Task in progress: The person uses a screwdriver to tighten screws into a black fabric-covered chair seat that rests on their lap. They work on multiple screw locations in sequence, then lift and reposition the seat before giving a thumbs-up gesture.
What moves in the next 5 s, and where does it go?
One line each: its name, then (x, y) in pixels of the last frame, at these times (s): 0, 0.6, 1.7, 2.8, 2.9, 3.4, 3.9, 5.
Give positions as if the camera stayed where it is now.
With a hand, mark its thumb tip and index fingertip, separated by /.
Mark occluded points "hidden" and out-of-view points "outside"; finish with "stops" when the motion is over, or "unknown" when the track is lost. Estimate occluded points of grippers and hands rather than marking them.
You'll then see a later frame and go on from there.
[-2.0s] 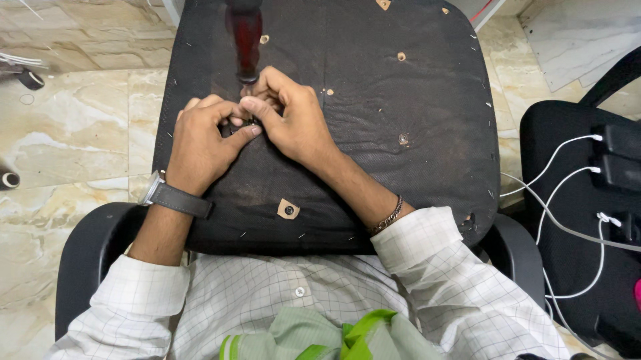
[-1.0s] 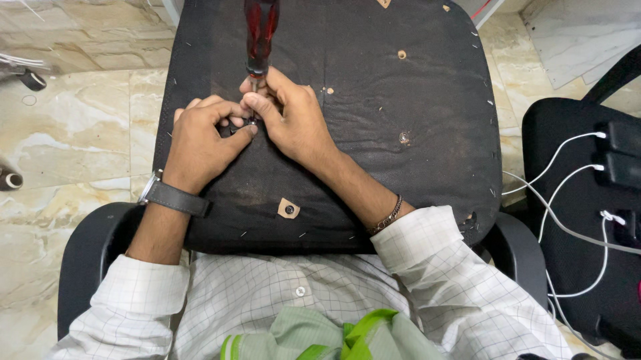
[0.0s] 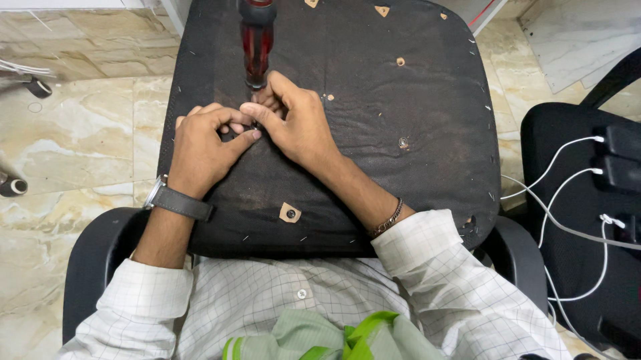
right hand: (246, 104)/(261, 105) (253, 99)/(251, 97) (252, 101)/(247, 94) stops

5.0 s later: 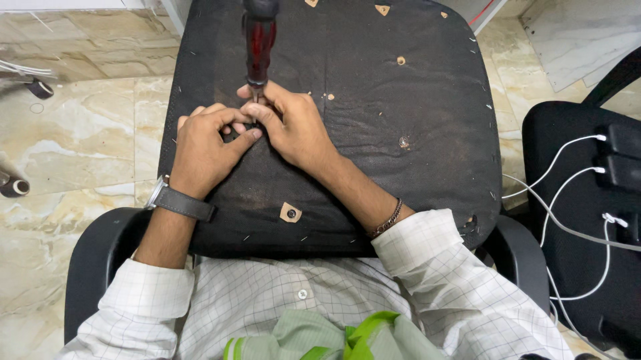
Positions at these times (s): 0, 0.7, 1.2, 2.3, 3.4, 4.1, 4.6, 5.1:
red and black screwdriver: (258, 60) (276, 53) (272, 54) (257, 54) (260, 56) (256, 54) (255, 55) (251, 62)
right hand: (250, 106)/(245, 93) (262, 100)/(252, 94) (258, 94)/(253, 98) (252, 103)/(254, 100) (255, 102)/(255, 96) (253, 100)/(249, 92) (253, 99)/(250, 91) (248, 105)/(258, 102)

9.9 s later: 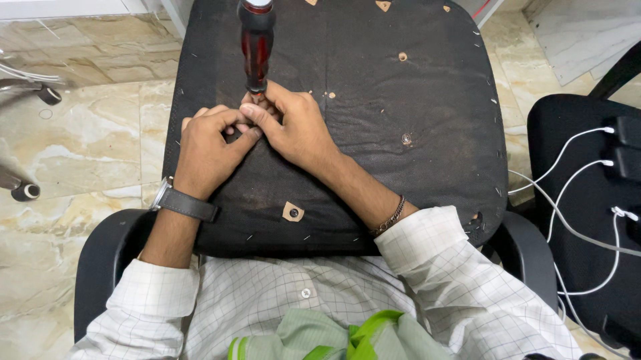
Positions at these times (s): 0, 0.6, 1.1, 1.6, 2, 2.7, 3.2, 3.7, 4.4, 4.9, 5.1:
red and black screwdriver: (257, 62) (258, 61) (259, 63) (268, 60) (287, 61) (284, 62) (263, 66) (258, 64) (253, 59) (250, 67) (222, 80)
left hand: (259, 133)/(246, 134) (259, 132)/(247, 133) (260, 134)/(246, 133) (259, 134)/(252, 127) (261, 135)/(256, 125) (262, 136)/(256, 126) (263, 135)/(255, 128) (261, 135)/(252, 129) (262, 135)/(253, 129) (260, 135)/(252, 126) (257, 131)/(245, 127)

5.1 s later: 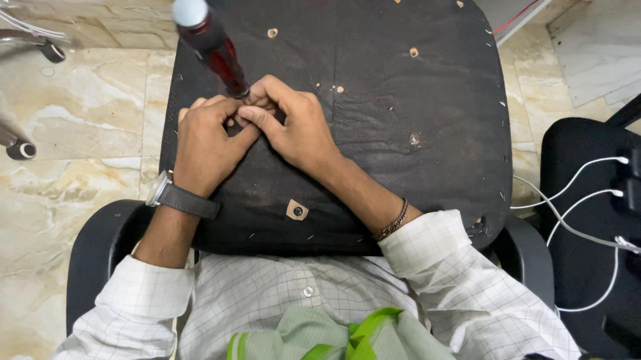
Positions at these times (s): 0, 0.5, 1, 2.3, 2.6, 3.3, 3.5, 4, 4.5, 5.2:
red and black screwdriver: (224, 67) (257, 45) (268, 45) (264, 47) (260, 45) (262, 48) (256, 47) (253, 48) (252, 43) (250, 61)
right hand: (243, 110)/(248, 104) (256, 94)/(254, 87) (255, 93)/(247, 81) (252, 99)/(260, 96) (252, 96)/(254, 92) (252, 99)/(255, 94) (252, 94)/(251, 91) (251, 95)/(250, 91) (251, 89)/(251, 94) (245, 107)/(255, 103)

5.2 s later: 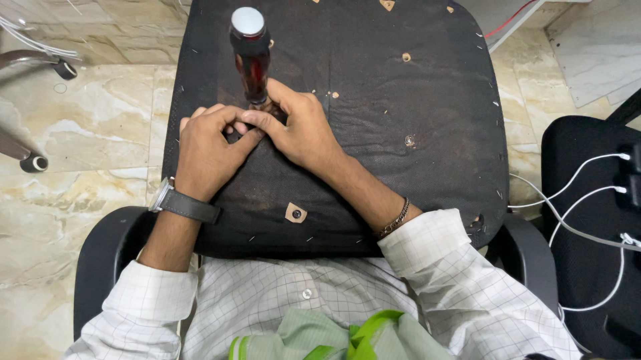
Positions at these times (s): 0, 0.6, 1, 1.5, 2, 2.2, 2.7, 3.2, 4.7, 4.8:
red and black screwdriver: (253, 71) (253, 66) (256, 56) (248, 62) (268, 55) (263, 59) (265, 55) (245, 42) (285, 56) (277, 55)
left hand: (261, 133)/(251, 127) (261, 132)/(246, 131) (261, 130)/(252, 122) (260, 132)/(248, 126) (263, 130)/(252, 127) (261, 132)/(254, 124) (260, 132)/(253, 125) (267, 137)/(259, 126) (240, 133)/(235, 121) (239, 132)/(236, 121)
right hand: (248, 115)/(258, 111) (251, 112)/(266, 114) (254, 104)/(249, 102) (251, 110)/(251, 108) (256, 99)/(250, 91) (257, 106)/(257, 101) (257, 105)/(259, 99) (257, 104)/(251, 86) (258, 112)/(262, 115) (255, 114)/(259, 118)

